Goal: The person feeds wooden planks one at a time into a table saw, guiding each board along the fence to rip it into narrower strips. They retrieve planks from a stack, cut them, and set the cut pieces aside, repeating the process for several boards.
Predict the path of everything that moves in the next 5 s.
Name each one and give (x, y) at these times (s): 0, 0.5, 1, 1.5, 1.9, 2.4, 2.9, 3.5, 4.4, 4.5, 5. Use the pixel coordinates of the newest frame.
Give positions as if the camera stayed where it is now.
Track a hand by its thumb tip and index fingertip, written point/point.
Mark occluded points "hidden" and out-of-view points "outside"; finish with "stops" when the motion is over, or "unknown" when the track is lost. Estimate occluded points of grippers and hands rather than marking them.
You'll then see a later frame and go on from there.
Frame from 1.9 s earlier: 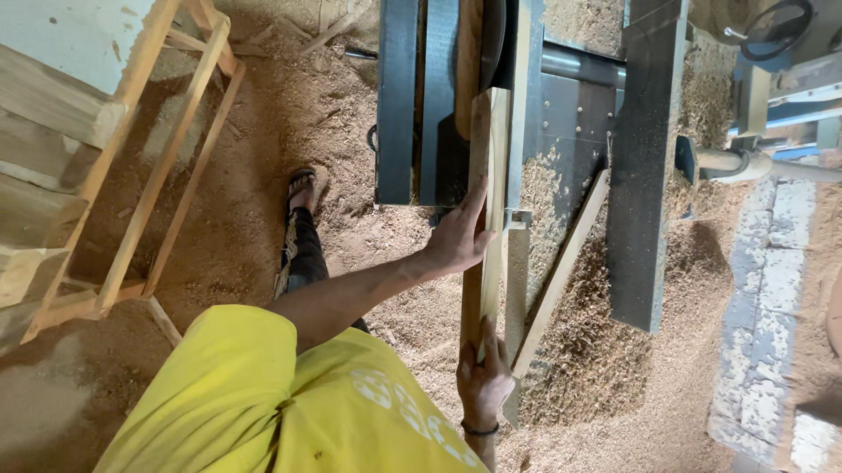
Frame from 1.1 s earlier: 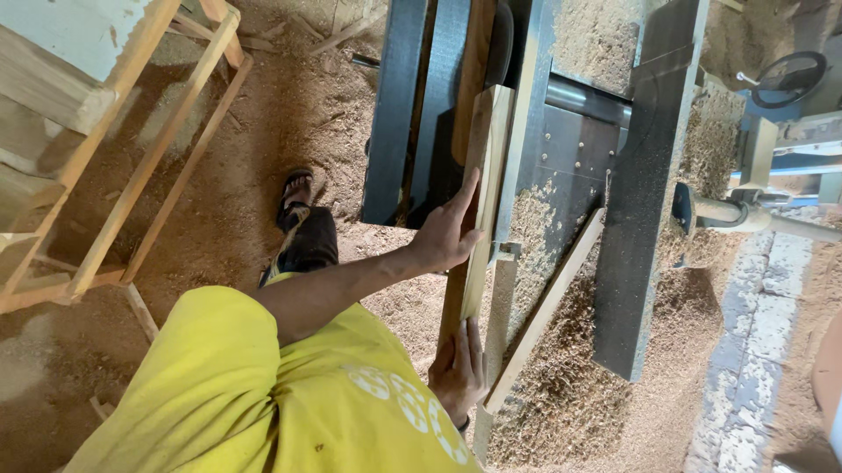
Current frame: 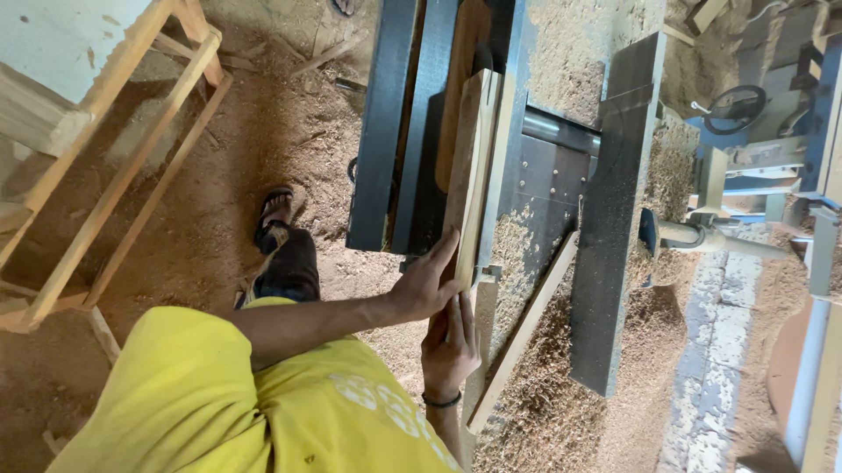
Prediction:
narrow wooden plank: (464, 200) (468, 173) (472, 141) (474, 116) (479, 104) (476, 88) (479, 133) (475, 143) (483, 121) (482, 116) (482, 98)
long thin wooden push stick: (524, 331) (524, 331) (524, 331) (524, 331) (524, 331) (524, 331) (534, 316) (455, 347) (460, 310) (462, 307) (467, 294)
left hand: (461, 269)/(453, 215) (463, 263)/(457, 208) (466, 239)/(460, 183) (471, 211)/(465, 158) (461, 217)/(468, 167) (462, 255)/(468, 204) (457, 262)/(467, 191) (461, 248)/(466, 176) (466, 226)/(465, 169) (465, 218)/(467, 170) (466, 196)/(470, 174)
right hand: (447, 308)/(454, 295) (445, 288)/(456, 279) (452, 264)/(460, 256) (460, 241)/(463, 235) (465, 223)/(466, 221) (465, 207)/(477, 199) (479, 406)/(510, 378) (442, 470)/(458, 442) (429, 436)/(454, 407) (432, 431)/(453, 402) (443, 419)/(462, 387)

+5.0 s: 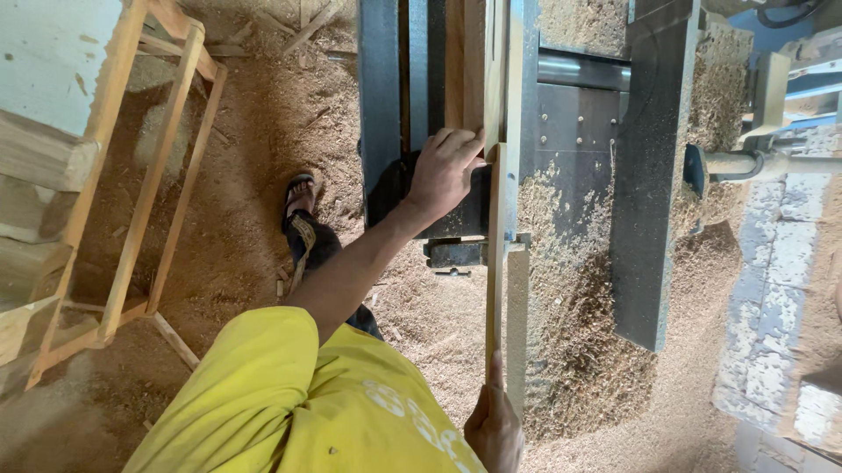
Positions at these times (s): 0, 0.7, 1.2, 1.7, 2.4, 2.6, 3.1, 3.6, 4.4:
narrow wooden plank: (483, 55) (474, 38) (448, 3) outside outside outside outside hidden hidden
long thin wooden push stick: (496, 265) (498, 240) (500, 223) (503, 178) (573, 257) (573, 265) (563, 297) stops
wide thick wooden plank: (39, 151) (39, 151) (39, 151) (39, 151) (39, 151) (39, 151) (39, 151) (39, 151) outside
small wood splinter: hidden (488, 126) (477, 123) (264, 114) hidden hidden hidden hidden hidden
left hand: (482, 159)/(484, 135) (487, 135)/(485, 130) (465, 128)/(459, 126) (285, 130)/(287, 128) (179, 219)/(185, 215) (198, 267)/(201, 263) (296, 281)/(292, 273) (200, 273)/(199, 262) (106, 161)/(129, 128)
right hand: (487, 388)/(502, 356) (487, 368)/(504, 335) (489, 349)/(506, 318) (503, 299)/(516, 263) (549, 320)/(572, 306) (539, 339)/(560, 331) (350, 307)/(358, 294) (271, 266)/(232, 260) (253, 293)/(266, 271)

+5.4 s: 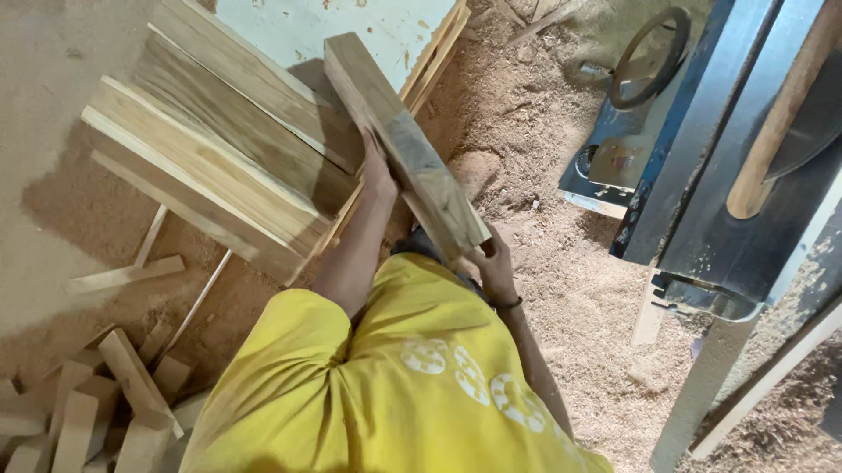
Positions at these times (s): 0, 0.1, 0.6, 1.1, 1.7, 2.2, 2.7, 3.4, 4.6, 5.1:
wide thick wooden plank: (405, 147) (413, 146) (700, 300) (748, 462) (757, 465) (785, 420) (800, 382) outside outside outside
left hand: (365, 122)/(393, 118) (378, 120)/(414, 111) (574, 177)/(616, 180) (629, 288)/(640, 296) (660, 286)/(660, 276) (685, 268)/(675, 222) (690, 261)/(675, 215) (719, 242)/(703, 193) (748, 182)/(727, 133) (762, 147)/(740, 99)
right hand: (468, 249)/(477, 224) (477, 259)/(483, 230) (589, 397)/(615, 370) outside (605, 470)/(622, 468) (656, 444)/(647, 427) (651, 429)/(642, 414) (664, 394)/(664, 390) (688, 346)/(686, 340) (704, 320)/(696, 315)

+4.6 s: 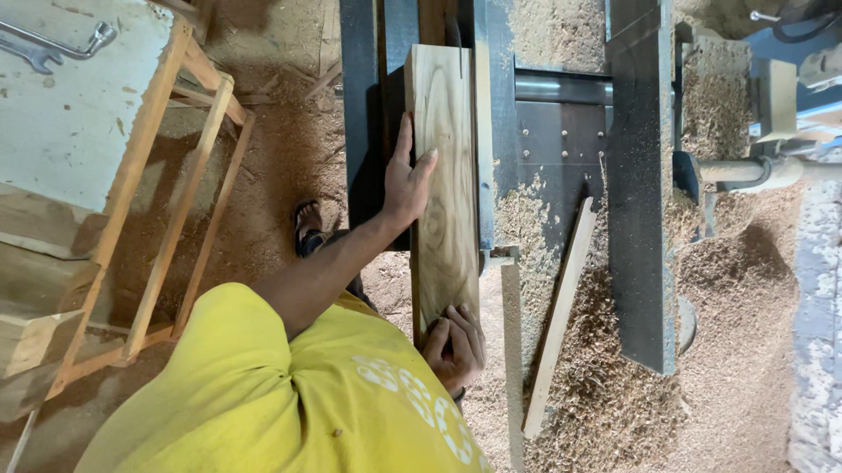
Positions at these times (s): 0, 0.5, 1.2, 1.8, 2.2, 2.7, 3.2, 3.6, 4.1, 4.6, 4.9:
long thin wooden push stick: (559, 318) (559, 318) (559, 318) (559, 318) (559, 318) (559, 318) (559, 303) (487, 282) (490, 263) (490, 234) (493, 200)
wide thick wooden plank: (445, 191) (443, 163) (446, 118) (445, 74) (440, 62) (442, 85) (447, 94) (441, 82) (441, 59) (441, 42) (435, 2)
left hand: (434, 150)/(405, 114) (434, 117)/(405, 84) (435, 66)/(404, 35) (434, 4)/outside (426, 162)/(408, 126) (432, 138)/(409, 105) (434, 116)/(410, 83) (436, 99)/(410, 66) (436, 81)/(411, 48) (434, 41)/(408, 2) outside
right hand: (449, 320)/(446, 315) (451, 288)/(444, 287) (449, 239)/(441, 240) (449, 191)/(442, 196) (452, 172)/(444, 180) (499, 285)/(508, 270) (528, 409)/(531, 399) (483, 417)/(491, 396) (485, 393)/(496, 370) (482, 363)/(493, 343) (493, 329)/(499, 308)

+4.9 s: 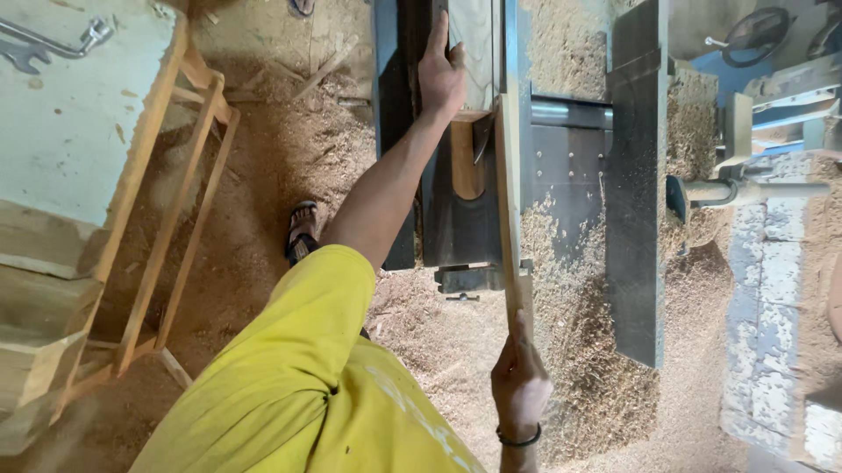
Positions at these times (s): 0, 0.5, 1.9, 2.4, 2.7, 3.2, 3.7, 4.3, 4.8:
long thin wooden push stick: (509, 217) (562, 187) (558, 307) stops
wide thick wooden plank: (471, 37) outside (434, 99) (459, 335) (476, 314) (481, 291) (479, 263) (477, 235) (476, 208)
left hand: (466, 27)/outside (321, 20)/(308, 0) (330, 211)/(328, 208) (447, 260)/(433, 214) (465, 240)/(452, 201) (467, 218)/(448, 182) (465, 202)/(446, 170) (468, 176)/(449, 142) (467, 148)/(448, 115)
right hand: (513, 335)/(518, 317) (559, 294)/(566, 273) (413, 215)/(464, 215) (434, 452)/(477, 447) (454, 430)/(491, 427) (461, 408)/(493, 400) (466, 383)/(469, 376) (470, 358)/(471, 355) (471, 332)/(472, 330)

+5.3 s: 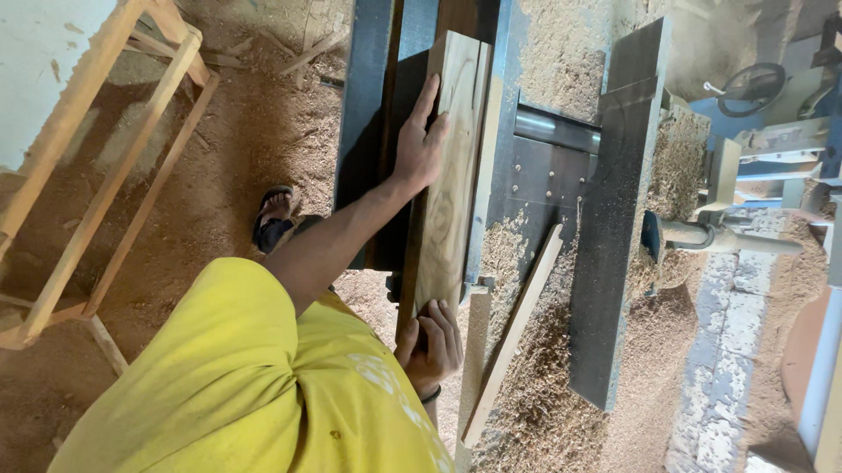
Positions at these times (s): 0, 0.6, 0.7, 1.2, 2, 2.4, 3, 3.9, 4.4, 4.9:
long thin wooden push stick: (513, 335) (513, 335) (513, 335) (513, 335) (513, 335) (513, 335) (520, 311) (463, 283) (468, 247) (506, 163)
wide thick wooden plank: (443, 181) (448, 140) (449, 135) (454, 102) (458, 76) (456, 108) (455, 118) (460, 93) (464, 63) outside
left hand: (447, 113)/(433, 73) (457, 65)/(442, 22) (458, 56)/(443, 13) (467, 8)/outside (433, 180)/(429, 140) (440, 164)/(429, 128) (445, 137)/(433, 104) (452, 97)/(440, 62) (460, 52)/(447, 12) outside
right hand: (419, 318)/(422, 316) (425, 279)/(426, 278) (426, 272)/(427, 271) (434, 238)/(433, 235) (449, 196)/(442, 184) (461, 246)/(459, 228) (474, 426)/(486, 404) (442, 405)/(458, 380) (448, 370)/(462, 346) (504, 283)/(513, 257)

